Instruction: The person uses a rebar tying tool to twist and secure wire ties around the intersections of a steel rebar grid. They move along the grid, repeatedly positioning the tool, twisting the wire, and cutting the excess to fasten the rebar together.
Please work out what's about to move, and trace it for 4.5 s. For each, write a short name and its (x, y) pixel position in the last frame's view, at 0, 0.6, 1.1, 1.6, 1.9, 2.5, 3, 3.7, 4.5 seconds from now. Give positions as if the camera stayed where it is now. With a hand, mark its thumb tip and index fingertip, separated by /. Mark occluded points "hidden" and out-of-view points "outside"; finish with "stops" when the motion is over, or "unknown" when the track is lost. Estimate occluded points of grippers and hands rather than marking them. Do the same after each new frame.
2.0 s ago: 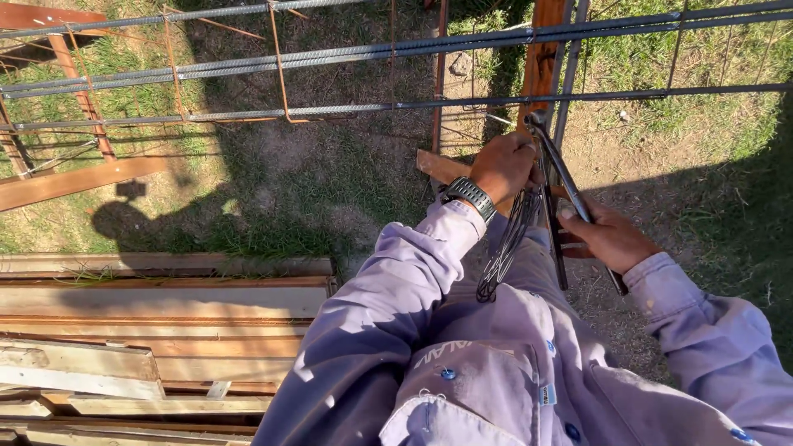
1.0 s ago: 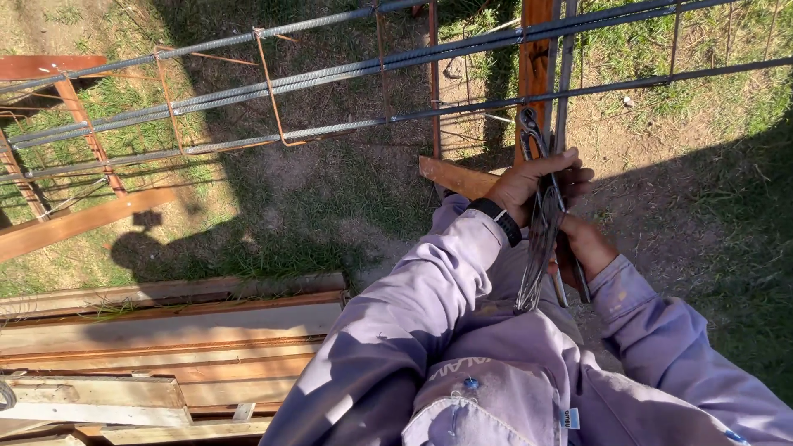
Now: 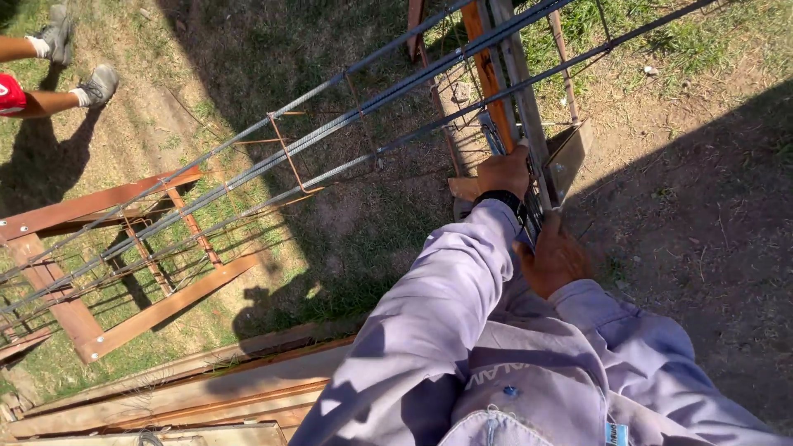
long steel tying pincers: (520, 198) (507, 189) (505, 189) (494, 187) (503, 190) (499, 196) (515, 198) (725, 164) (602, 182)
bundle of tie wire: (530, 225) (508, 216) (514, 228) (492, 217) (512, 227) (504, 243) (514, 250) (479, 244) (462, 341)
left hand: (521, 158)/(529, 156) (527, 156)/(536, 168) (532, 153)/(527, 177) (509, 159)/(525, 167) (521, 144)/(517, 174) (521, 159)/(519, 183) (504, 184)/(509, 172) (483, 151)/(495, 195) (494, 247)/(501, 292)
right hand: (521, 243)/(545, 220) (502, 247)/(513, 262) (489, 258)/(505, 265) (474, 260)/(495, 251) (485, 256)/(509, 251) (486, 260)/(493, 259) (497, 239)/(497, 228) (655, 165)/(658, 157) (558, 165)/(569, 149)

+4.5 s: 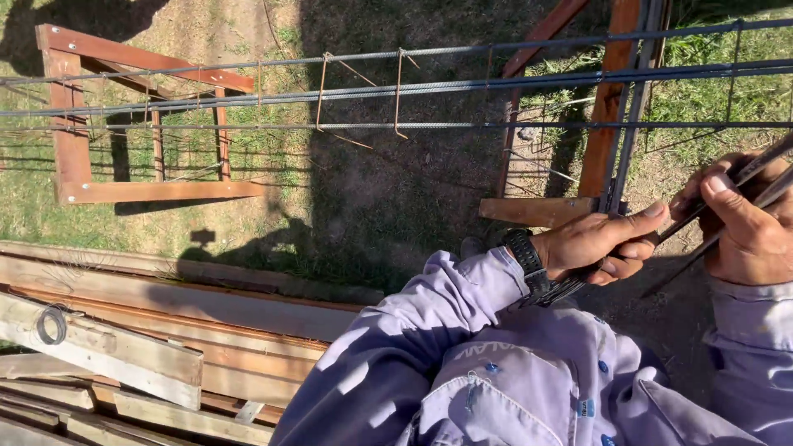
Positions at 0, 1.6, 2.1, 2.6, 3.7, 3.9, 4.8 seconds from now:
long steel tying pincers: (741, 204) (597, 233) (606, 225) (615, 216) (561, 190) (551, 183) (511, 139)
bundle of tie wire: (572, 282) (382, 246) (338, 248) (417, 254) (443, 180) (457, 169) hidden
left hand: (662, 205)/(630, 253) (379, 256)/(382, 257) (320, 219)/(338, 230) (415, 258)/(398, 266) (440, 186)/(450, 164) (457, 168)/(462, 141) (479, 145)/(481, 138)
right hand: (711, 177)/(721, 171) (618, 174)/(612, 177) unknown

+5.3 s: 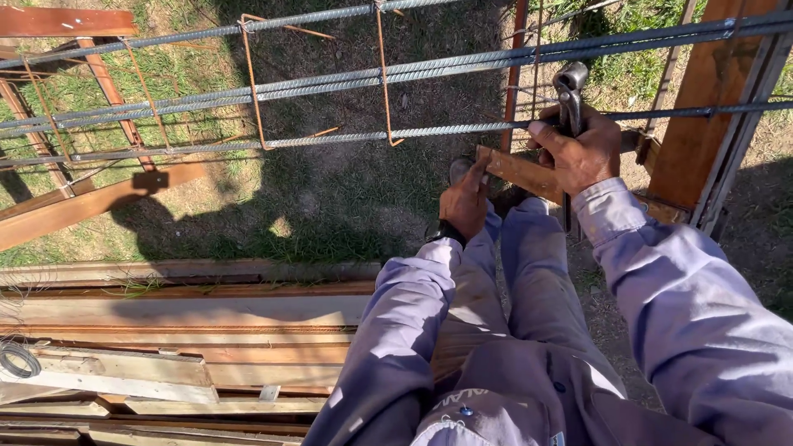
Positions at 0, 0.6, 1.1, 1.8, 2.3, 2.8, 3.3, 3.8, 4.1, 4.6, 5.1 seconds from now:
long steel tying pincers: (571, 142) (570, 141) (577, 127) (569, 157) (567, 141) (608, 150) (575, 142) (560, 146) (566, 147) (567, 140) (537, 117)
left hand: (484, 180)/(486, 154) (526, 144)/(524, 134) (522, 137)/(526, 127) (527, 136)/(526, 124) (533, 139)/(519, 129) (497, 133)/(545, 129) (530, 130)/(521, 127) (539, 131)/(527, 129) (533, 136)/(521, 131) (520, 145)/(503, 123) (522, 148)/(512, 140)
right hand: (535, 125)/(539, 122) (530, 118)/(542, 114) (557, 85)/(539, 90) (531, 143)/(536, 138) (543, 139)/(557, 131) (553, 134)/(571, 150) (560, 110)/(570, 113) (553, 87)/(538, 106) (539, 105)/(537, 107) (523, 122)/(538, 118) (508, 121)/(519, 116)

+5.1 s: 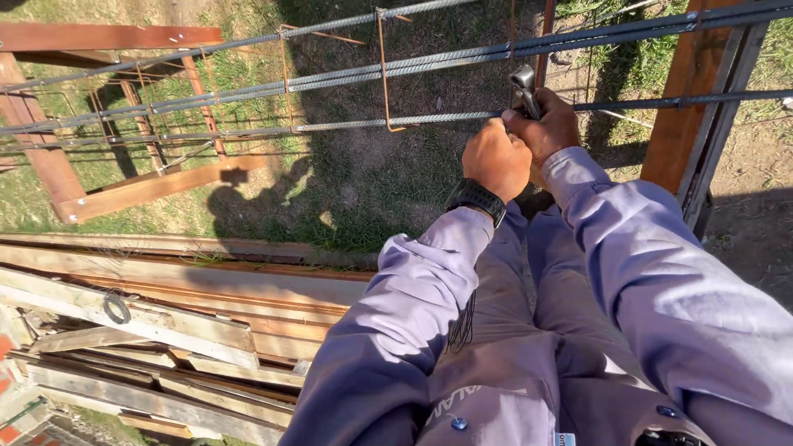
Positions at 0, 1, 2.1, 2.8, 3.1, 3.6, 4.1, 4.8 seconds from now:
long steel tying pincers: (533, 111) (560, 136) (524, 216) (513, 211) (516, 203) (524, 166) (521, 203) (513, 222)
bundle of tie wire: (466, 316) (489, 264) (490, 284) (513, 288) (510, 300) (519, 300) (529, 299) (495, 301)
left hand: (509, 137)/(505, 130) (511, 132)/(500, 146) (509, 130)/(502, 142) (512, 135)/(502, 143) (517, 132)/(513, 129) (551, 156)/(525, 145) (542, 162)/(531, 195) (533, 184)/(519, 201)
right hand: (505, 114)/(518, 110) (522, 113)/(538, 101) (508, 237)/(519, 221) (477, 245)/(489, 246) (480, 245)/(498, 251) (528, 193)/(531, 203) (491, 264)/(504, 263) (494, 280)/(497, 267)

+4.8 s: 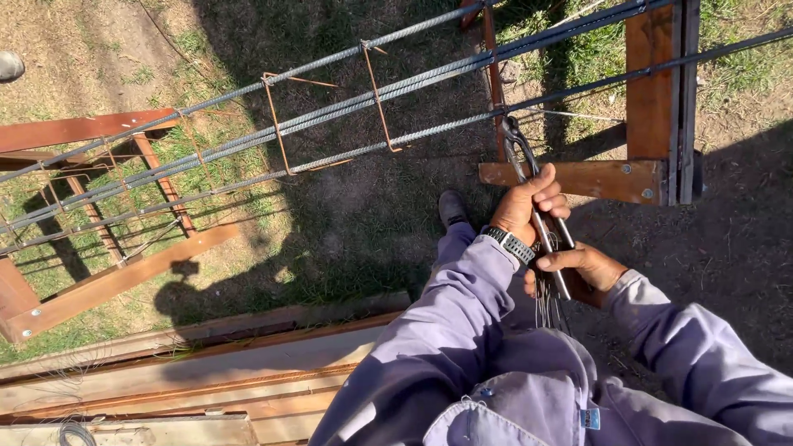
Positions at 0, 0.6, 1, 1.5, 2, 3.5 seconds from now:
long steel tying pincers: (540, 204) (535, 201) (556, 190) (557, 210) (686, 92) (541, 64)
bundle of tie wire: (548, 285) (554, 296) (591, 301) (581, 272) (502, 297) (389, 317)
left hand: (553, 162)/(543, 182) (566, 161)/(550, 181) (581, 165)/(570, 173) (594, 202)/(579, 210) (493, 231)/(500, 244) (383, 231)/(390, 224)
right hand: (538, 266)/(532, 255) (531, 264)/(532, 265) (556, 246)/(564, 259) (555, 271)/(587, 259) (670, 200)/(661, 231) (426, 126)/(429, 121)

